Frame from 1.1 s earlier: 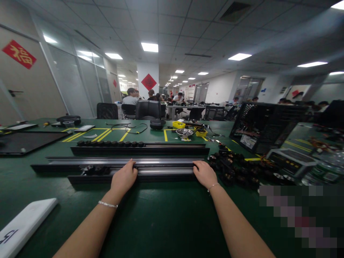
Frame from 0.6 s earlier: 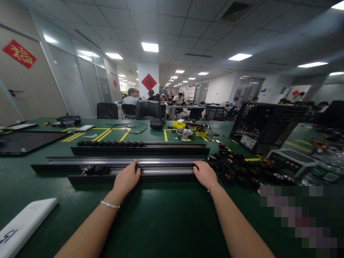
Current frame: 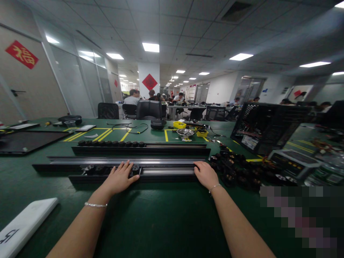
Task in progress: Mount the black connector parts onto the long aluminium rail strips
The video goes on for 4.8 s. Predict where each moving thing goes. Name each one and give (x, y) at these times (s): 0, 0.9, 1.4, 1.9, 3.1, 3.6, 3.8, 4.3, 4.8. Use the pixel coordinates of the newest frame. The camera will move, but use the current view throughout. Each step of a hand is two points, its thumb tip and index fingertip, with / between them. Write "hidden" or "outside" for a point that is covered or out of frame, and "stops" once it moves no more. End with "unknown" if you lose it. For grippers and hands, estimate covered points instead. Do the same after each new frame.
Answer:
black connector with metal plate: (135, 170) (137, 170) (139, 170) (140, 170) hidden hidden (144, 169) stops

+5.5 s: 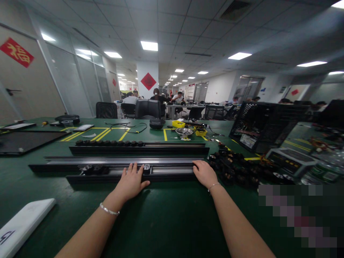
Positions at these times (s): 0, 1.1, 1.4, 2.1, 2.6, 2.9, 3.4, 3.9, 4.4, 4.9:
black connector with metal plate: (147, 169) (149, 169) (151, 169) (152, 169) (154, 169) (155, 169) (157, 169) (159, 170) stops
left hand: (148, 181)/(142, 165) (150, 183)/(145, 167) (152, 184)/(147, 167) (153, 185)/(149, 168) unknown
right hand: (195, 166)/(192, 162) (195, 166)/(192, 162) (195, 166)/(192, 162) (195, 166)/(192, 162) (195, 166)/(192, 162) (195, 166)/(192, 162) (195, 166)/(192, 163) (177, 173)/(171, 169) (168, 181)/(161, 174) (168, 180)/(162, 173)

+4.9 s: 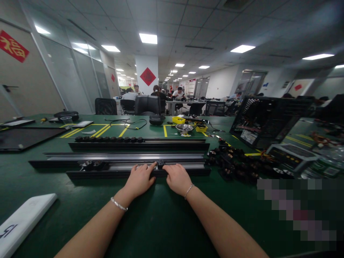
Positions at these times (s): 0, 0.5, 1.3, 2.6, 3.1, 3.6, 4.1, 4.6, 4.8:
black connector with metal plate: (160, 165) (163, 164) (165, 165) (169, 165) (171, 165) (174, 165) (177, 164) (180, 164) (181, 164)
right hand: (168, 176)/(162, 169) (170, 174)/(165, 169) (173, 174)/(168, 170) (177, 173)/(171, 170) (179, 171)/(174, 170) (182, 171)/(177, 170) (187, 171)/(181, 170) (190, 171)/(183, 170) (191, 171)/(185, 170)

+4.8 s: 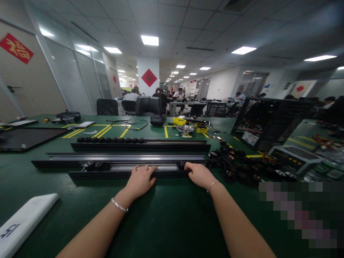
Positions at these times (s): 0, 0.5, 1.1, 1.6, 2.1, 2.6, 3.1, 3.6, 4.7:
black connector with metal plate: (182, 166) (183, 165) (186, 166) (188, 165) (189, 165) (191, 165) (194, 165) (196, 165) (207, 165)
left hand: (155, 178)/(157, 167) (154, 178)/(157, 167) (150, 169)/(150, 163) (120, 164)/(111, 157) (120, 165)/(110, 158) (120, 164)/(111, 158) (121, 164)/(112, 159) stops
right hand: (192, 173)/(185, 171) (194, 173)/(188, 172) (197, 173)/(191, 172) (200, 173)/(192, 172) (200, 173)/(193, 173) (202, 173)/(196, 173) (204, 171)/(198, 172) (207, 171)/(198, 171) (219, 170)/(210, 170)

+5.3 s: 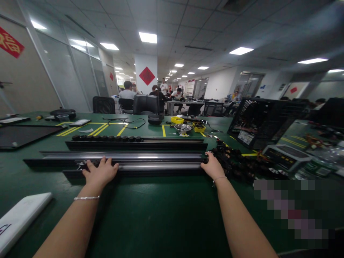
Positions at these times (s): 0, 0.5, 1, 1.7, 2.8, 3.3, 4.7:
black connector with metal plate: (205, 159) (216, 155) (228, 155) (222, 152) hidden hidden hidden
left hand: (119, 163)/(110, 158) (120, 162)/(110, 158) (119, 162)/(111, 158) (119, 163)/(112, 158) (119, 163)/(114, 161) (123, 163)/(117, 159) (134, 157)/(130, 153)
right hand: (202, 163)/(205, 153) (218, 159)/(217, 151) (226, 157)/(229, 151) (219, 155)/(222, 148) (186, 162)/(183, 158) stops

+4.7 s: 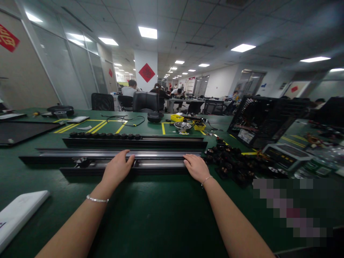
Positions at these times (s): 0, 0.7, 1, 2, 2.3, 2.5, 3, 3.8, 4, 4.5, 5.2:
black connector with metal plate: (130, 162) (140, 162) (144, 162) (154, 162) (153, 163) (153, 163) (156, 163) (163, 162) (165, 162) (171, 162) (173, 161)
left hand: (133, 155)/(129, 151) (142, 168)/(138, 158) (147, 171)/(141, 159) (152, 173)/(150, 159) (151, 174)/(148, 160) (151, 174)/(148, 161) (151, 174)/(150, 161) stops
right hand: (185, 160)/(183, 157) (185, 161)/(183, 156) (185, 161)/(183, 156) (162, 173)/(156, 164) (163, 174)/(156, 166) (164, 174)/(156, 166) (165, 173)/(158, 166) (169, 173)/(163, 166) (170, 172)/(166, 166) (176, 170)/(173, 168) (170, 162)/(173, 154)

